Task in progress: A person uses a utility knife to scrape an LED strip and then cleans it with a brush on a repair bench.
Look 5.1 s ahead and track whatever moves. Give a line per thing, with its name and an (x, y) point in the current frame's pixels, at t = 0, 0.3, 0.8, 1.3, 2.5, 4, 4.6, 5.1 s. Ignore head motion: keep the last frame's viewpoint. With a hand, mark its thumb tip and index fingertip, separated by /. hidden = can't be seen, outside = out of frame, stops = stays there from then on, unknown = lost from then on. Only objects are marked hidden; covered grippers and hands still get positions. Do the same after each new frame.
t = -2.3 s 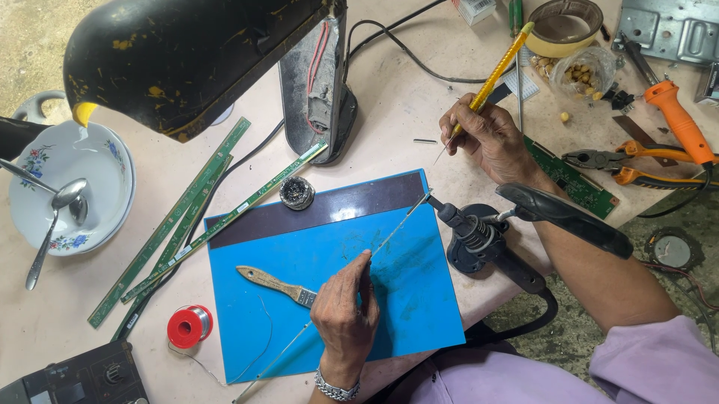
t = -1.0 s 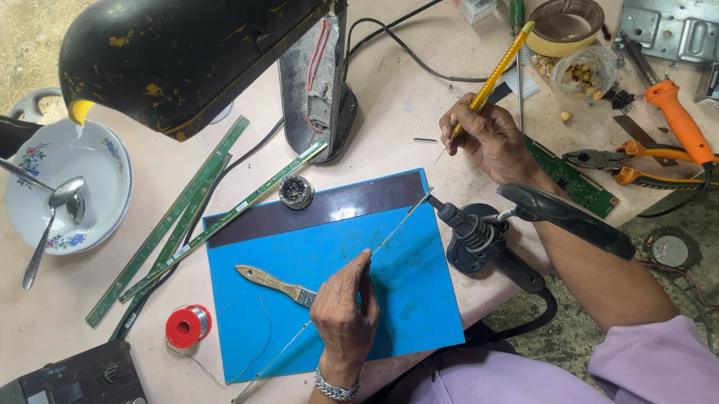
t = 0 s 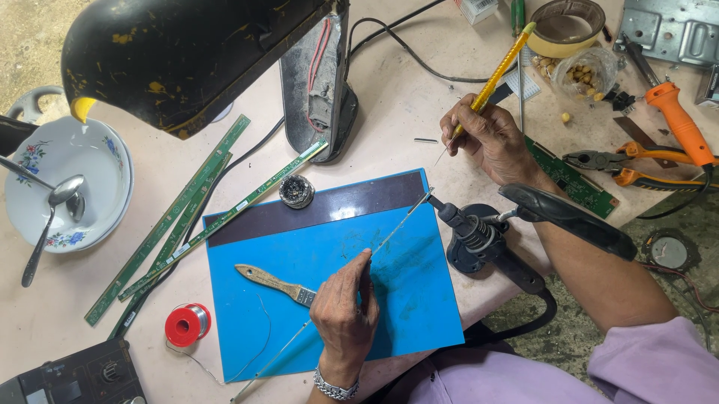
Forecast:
long thin LED strip: (334, 294) (336, 292) (338, 290) (338, 292) (336, 293) (342, 283) stops
left hand: (368, 267)/(368, 252) (371, 266)/(370, 251) (372, 263)/(373, 249) (372, 264)/(373, 250) (371, 264)/(371, 251) (377, 257)/(379, 242) (379, 256)/(380, 238) (382, 254)/(382, 237)

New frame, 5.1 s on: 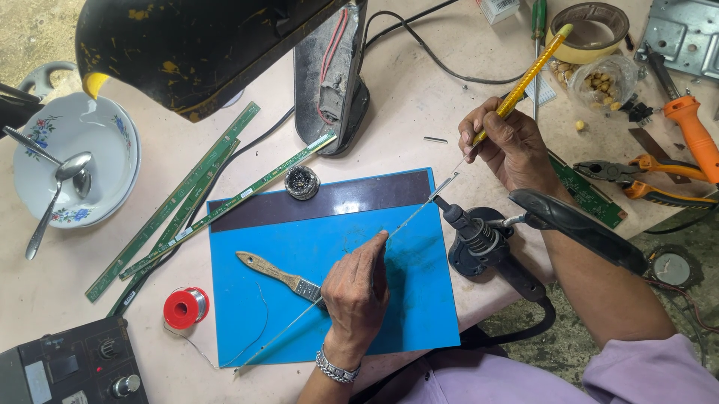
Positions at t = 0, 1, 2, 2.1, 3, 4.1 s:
long thin LED strip: (346, 274) (348, 273) (342, 278) (341, 279) (337, 281) (335, 284)
left hand: (383, 250)/(385, 234) (383, 249)/(386, 233) (377, 256)/(380, 239) (376, 256)/(380, 240) (376, 258)/(377, 242) (371, 262)/(374, 246)

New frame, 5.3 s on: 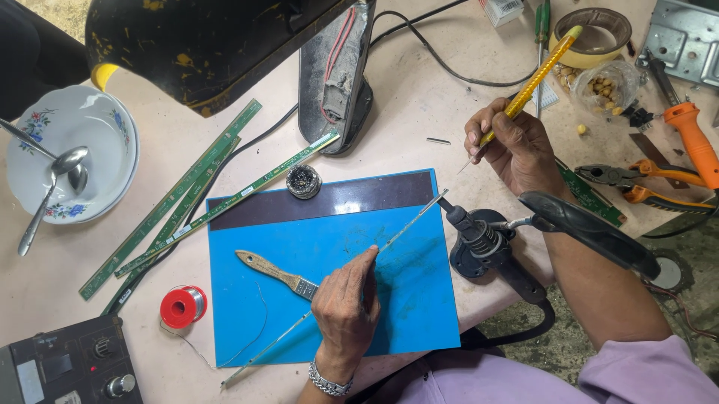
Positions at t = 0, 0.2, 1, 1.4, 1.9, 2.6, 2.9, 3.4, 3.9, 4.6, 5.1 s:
yellow utility knife: (521, 100) (518, 100) (510, 101) (510, 102) (501, 109) stops
right hand: (495, 120)/(488, 131) (494, 122)/(485, 131) (491, 120)/(483, 131) (491, 121)/(483, 132) (478, 140)/(472, 145) (468, 148)/(464, 153) stops

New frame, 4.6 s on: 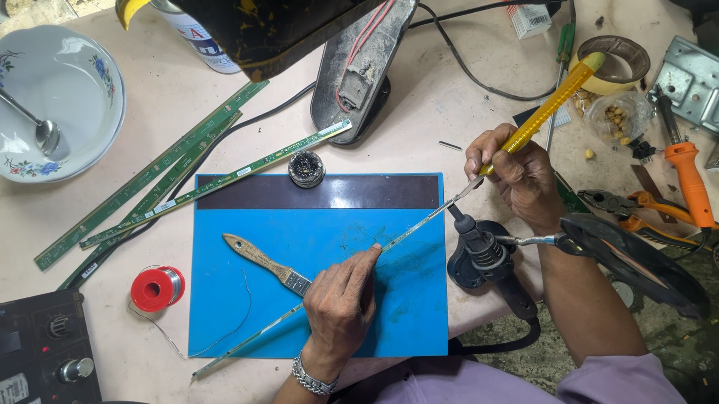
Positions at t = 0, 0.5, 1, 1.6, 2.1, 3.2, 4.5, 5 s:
right hand: (493, 158)/(487, 163) (493, 158)/(487, 162) (495, 157)/(491, 160) (497, 156)/(492, 160) (500, 154)/(496, 159) (498, 153)/(493, 157) (501, 152)/(496, 158) (505, 150)/(496, 154)

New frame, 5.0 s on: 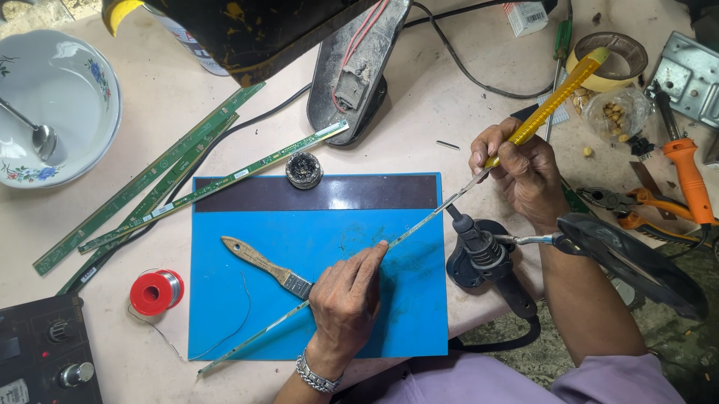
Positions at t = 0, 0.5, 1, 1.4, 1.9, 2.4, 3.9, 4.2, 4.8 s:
right hand: (501, 149)/(493, 154) (503, 150)/(499, 154) (507, 149)/(498, 153) (502, 152)/(496, 154) (487, 160)/(483, 162) (488, 159)/(481, 162) (498, 156)/(490, 158) (490, 160)/(486, 163) (486, 160)/(482, 165)

